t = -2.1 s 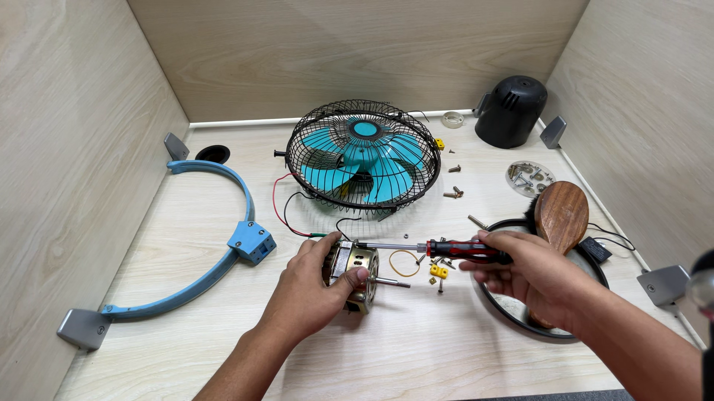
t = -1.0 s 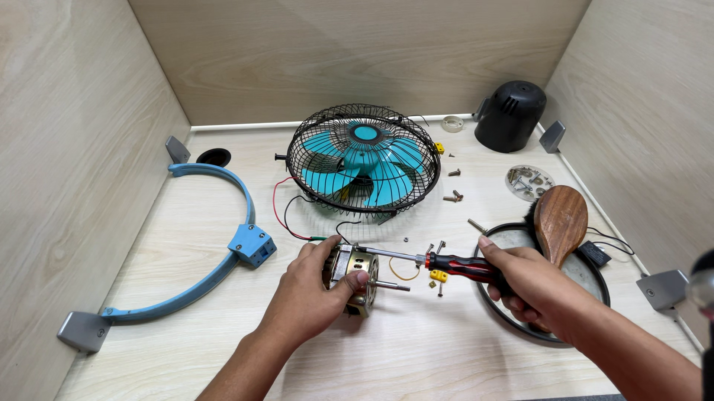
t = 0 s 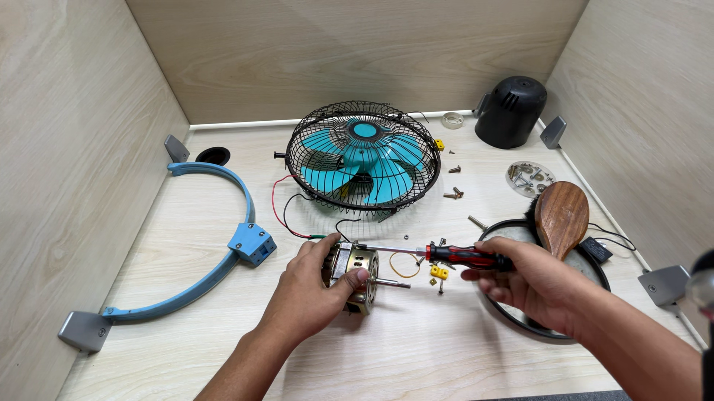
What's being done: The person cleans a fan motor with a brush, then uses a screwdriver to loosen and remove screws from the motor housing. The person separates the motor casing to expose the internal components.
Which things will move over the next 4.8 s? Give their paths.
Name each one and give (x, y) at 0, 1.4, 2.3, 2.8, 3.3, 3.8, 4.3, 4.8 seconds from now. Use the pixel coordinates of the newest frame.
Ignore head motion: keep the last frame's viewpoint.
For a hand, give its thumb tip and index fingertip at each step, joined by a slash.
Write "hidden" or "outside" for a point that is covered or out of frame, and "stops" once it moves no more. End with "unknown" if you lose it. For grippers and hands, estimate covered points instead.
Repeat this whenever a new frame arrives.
red and black screwdriver: (437, 253) (440, 249) (439, 247) (438, 251) (438, 247) (440, 249) (444, 249) (455, 248)
brass rear motor housing with rotor: (327, 272) (329, 270) (326, 285) (325, 283) (323, 282) (325, 287) (330, 292) (333, 296)
left hand: (372, 271)/(332, 241) (373, 271)/(334, 238) (334, 242)/(334, 241) (336, 241)/(335, 243) (332, 240)/(332, 246) (330, 240)/(329, 245) (332, 235)/(333, 239) (347, 234)/(345, 235)
right hand: (484, 245)/(472, 264) (480, 232)/(479, 242) (479, 240)/(473, 235) (479, 244)/(476, 240) (483, 247)/(483, 234) (485, 243)/(479, 237) (492, 244)/(486, 239) (505, 247)/(500, 241)

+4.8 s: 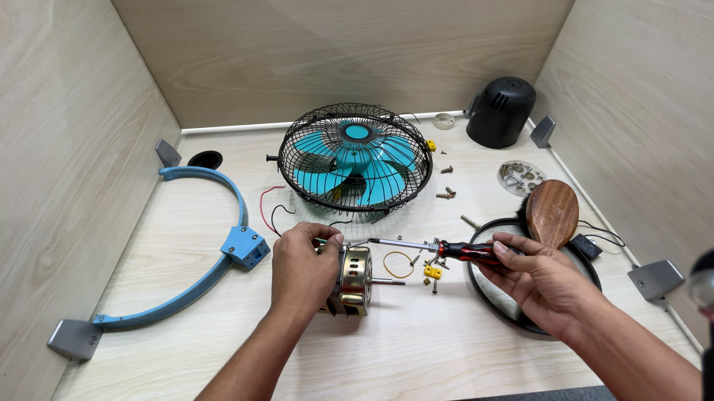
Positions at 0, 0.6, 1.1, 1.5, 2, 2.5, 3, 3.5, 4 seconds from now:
red and black screwdriver: (446, 250) (455, 242) (446, 232) (436, 230) (439, 238) (449, 242) (447, 250) (442, 250) (434, 263)
motor stator with copper windings and wires: (336, 281) (336, 291) (336, 291) (336, 291) (336, 291) (336, 291) (336, 272) (325, 264) (340, 289)
brass front motor cover: (356, 281) (358, 285) (358, 285) (358, 285) (358, 285) (358, 285) (357, 273) (348, 264) (360, 291)
brass rear motor housing with rotor: (326, 301) (322, 296) (322, 296) (322, 296) (322, 296) (322, 296) (324, 270) (316, 262) (323, 288)
long metal screw: (358, 243) (376, 235) (376, 222) hidden hidden hidden (347, 243) stops
left hand: (338, 238)/(337, 239) (373, 228)/(370, 228) (365, 227)/(368, 212) (375, 226)/(369, 219) (350, 240)/(354, 238) (368, 239)/(352, 243) (375, 304)/(333, 257) (367, 309)/(323, 237) (381, 329)/(327, 263)
right hand: (495, 248)/(490, 242) (502, 242)/(497, 238) (492, 231)/(487, 232) (481, 228)/(474, 229) (486, 232)/(476, 235) (495, 238)/(487, 241) (494, 250)/(486, 250) (492, 250)/(482, 249) (484, 254)/(474, 253)

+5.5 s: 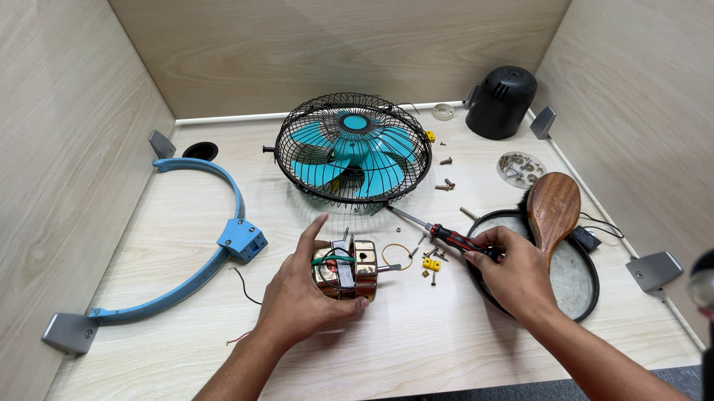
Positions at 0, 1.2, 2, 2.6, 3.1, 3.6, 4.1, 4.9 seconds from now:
motor stator with copper windings and wires: (345, 270) (323, 281) (317, 283) (308, 288) (313, 280) (314, 284) (313, 289) (319, 263)
brass front motor cover: (365, 270) (354, 278) (393, 248) (365, 253) (361, 255) (360, 244) stops
brass rear motor housing with rotor: (325, 271) (304, 286) (289, 282) (283, 300) (303, 298) (305, 299) (303, 307) (309, 308)
left hand: (365, 309)/(323, 218) (358, 319)/(323, 257) (335, 306)/(302, 255) (311, 320)/(281, 266) (317, 308)/(280, 266) (316, 322)/(289, 265) (312, 328)/(256, 280) (292, 327)/(277, 312)
right hand: (468, 257)/(478, 248) (369, 321)/(349, 238) (389, 289)/(399, 219) (359, 290)/(387, 229) (369, 291)/(398, 236) (325, 330)/(328, 238) (311, 334)/(323, 258) (312, 311)/(323, 237)

